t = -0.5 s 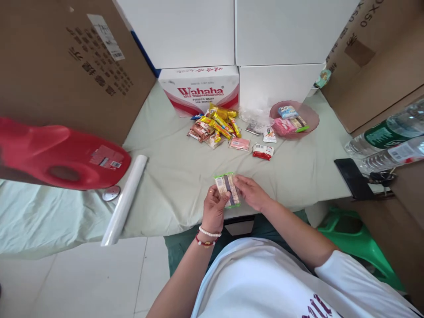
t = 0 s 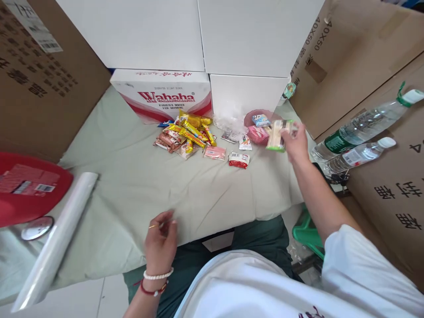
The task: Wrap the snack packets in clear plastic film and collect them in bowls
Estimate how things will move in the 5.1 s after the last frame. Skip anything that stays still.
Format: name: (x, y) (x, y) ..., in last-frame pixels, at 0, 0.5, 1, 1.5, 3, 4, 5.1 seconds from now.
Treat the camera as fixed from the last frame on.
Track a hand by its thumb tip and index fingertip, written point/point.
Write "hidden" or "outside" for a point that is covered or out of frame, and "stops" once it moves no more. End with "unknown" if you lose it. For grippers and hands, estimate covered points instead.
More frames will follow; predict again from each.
clear plastic film sheet: hidden hidden (236, 125) (210, 194) (210, 205) (218, 210) (209, 201)
left hand: (176, 219)/(171, 212) (178, 222)/(182, 216) (178, 223)/(183, 217) (192, 202)/(196, 199) (175, 240)/(178, 246) (185, 207)/(182, 209) (179, 208)/(182, 194)
right hand: (279, 133)/(287, 123) (267, 126)/(272, 128) (238, 125)/(243, 118) (203, 216)/(198, 217) (241, 183)/(242, 188) (228, 176)/(227, 179) (224, 212)/(215, 210)

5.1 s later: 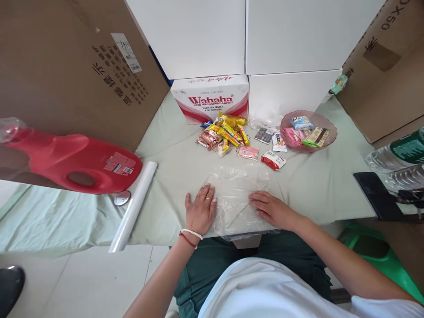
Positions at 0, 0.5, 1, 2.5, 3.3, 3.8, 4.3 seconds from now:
brown snack packet: (209, 139) (209, 139) (209, 139) (232, 196) (237, 198) stops
left hand: (214, 201)/(217, 188) (221, 206)/(217, 187) (222, 206)/(215, 186) (221, 204)/(217, 187) (198, 214)/(212, 201) (212, 221)/(214, 221) (183, 207)/(183, 202)
right hand: (256, 212)/(247, 208) (222, 147)/(219, 149) (202, 132)/(206, 130) (239, 202)/(237, 202) (268, 230)/(261, 226) (262, 209)/(260, 212) (237, 170)/(239, 164)

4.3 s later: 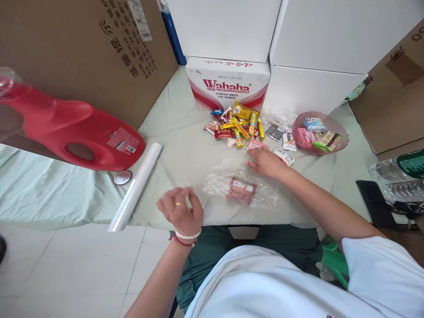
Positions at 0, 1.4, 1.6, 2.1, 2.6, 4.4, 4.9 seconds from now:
clear plastic film sheet: (241, 187) (253, 191) (248, 190) (229, 186) (229, 184) hidden hidden
brown snack packet: (242, 190) (241, 188) (240, 187) (229, 185) (228, 184) (310, 124) (313, 128)
left hand: (191, 193)/(192, 188) (245, 198)/(246, 188) (249, 204)/(251, 189) (243, 207)/(248, 191) (227, 194)/(228, 186) (200, 200)/(204, 197) (200, 201)/(203, 198)
right hand: (247, 163)/(248, 157) (244, 214)/(236, 210) (261, 195)/(260, 187) (234, 179)/(232, 180) (234, 183)/(227, 180) (311, 120)/(313, 123) (286, 136)/(291, 136)

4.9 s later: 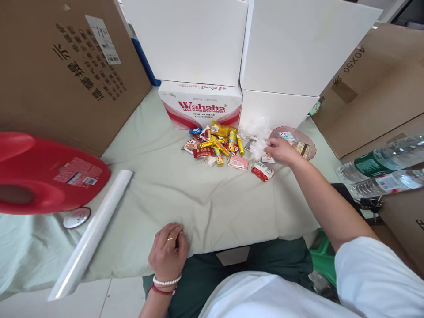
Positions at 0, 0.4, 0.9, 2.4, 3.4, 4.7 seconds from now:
clear plastic film sheet: (258, 148) (244, 210) (235, 217) (239, 221) (230, 223) (231, 212)
left hand: (180, 233)/(184, 229) (222, 218)/(225, 214) (236, 225)/(230, 225) (231, 227)/(228, 217) (203, 210)/(202, 215) (246, 232)/(234, 222)
right hand: (262, 151)/(267, 151) (249, 205)/(252, 202) (238, 225)/(241, 217) (249, 213)/(251, 216) (245, 218)/(243, 218) (251, 222)/(248, 216)

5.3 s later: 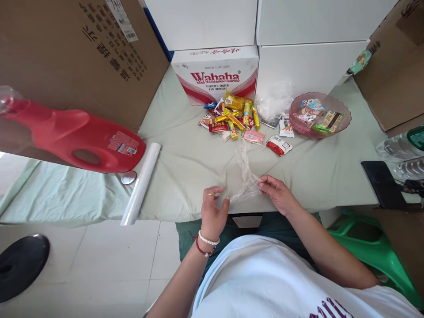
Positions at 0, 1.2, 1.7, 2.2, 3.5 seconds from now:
clear plastic film sheet: (246, 178) (227, 170) (230, 168) (233, 177) (231, 185)
right hand: (258, 183)/(257, 185) (254, 163)/(254, 168) (254, 164)/(253, 170) unknown

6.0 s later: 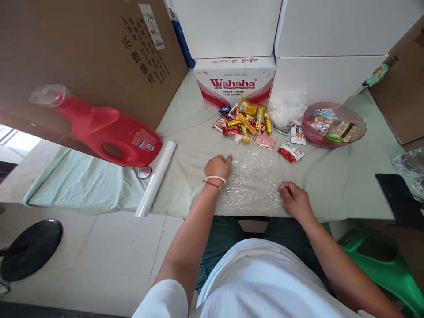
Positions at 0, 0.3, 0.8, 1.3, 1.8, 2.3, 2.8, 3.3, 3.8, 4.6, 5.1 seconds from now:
left hand: (229, 158)/(227, 166) (216, 154)/(219, 156) (222, 160)/(220, 171) (215, 166)/(215, 171) (229, 180)/(224, 167) (231, 183)/(224, 167) (231, 183)/(224, 168) (220, 171)/(222, 165) (223, 167)/(214, 155) (266, 177)/(254, 175) (237, 168)/(234, 173)
right hand: (280, 186)/(279, 190) (283, 187)/(281, 190) (284, 187)/(282, 190) (283, 187)/(281, 191) (288, 191)/(288, 195) (263, 166)/(267, 167) (273, 147)/(276, 148) (261, 206)/(254, 196) (278, 215)/(267, 203) (269, 208)/(260, 201) (268, 208)/(259, 199)

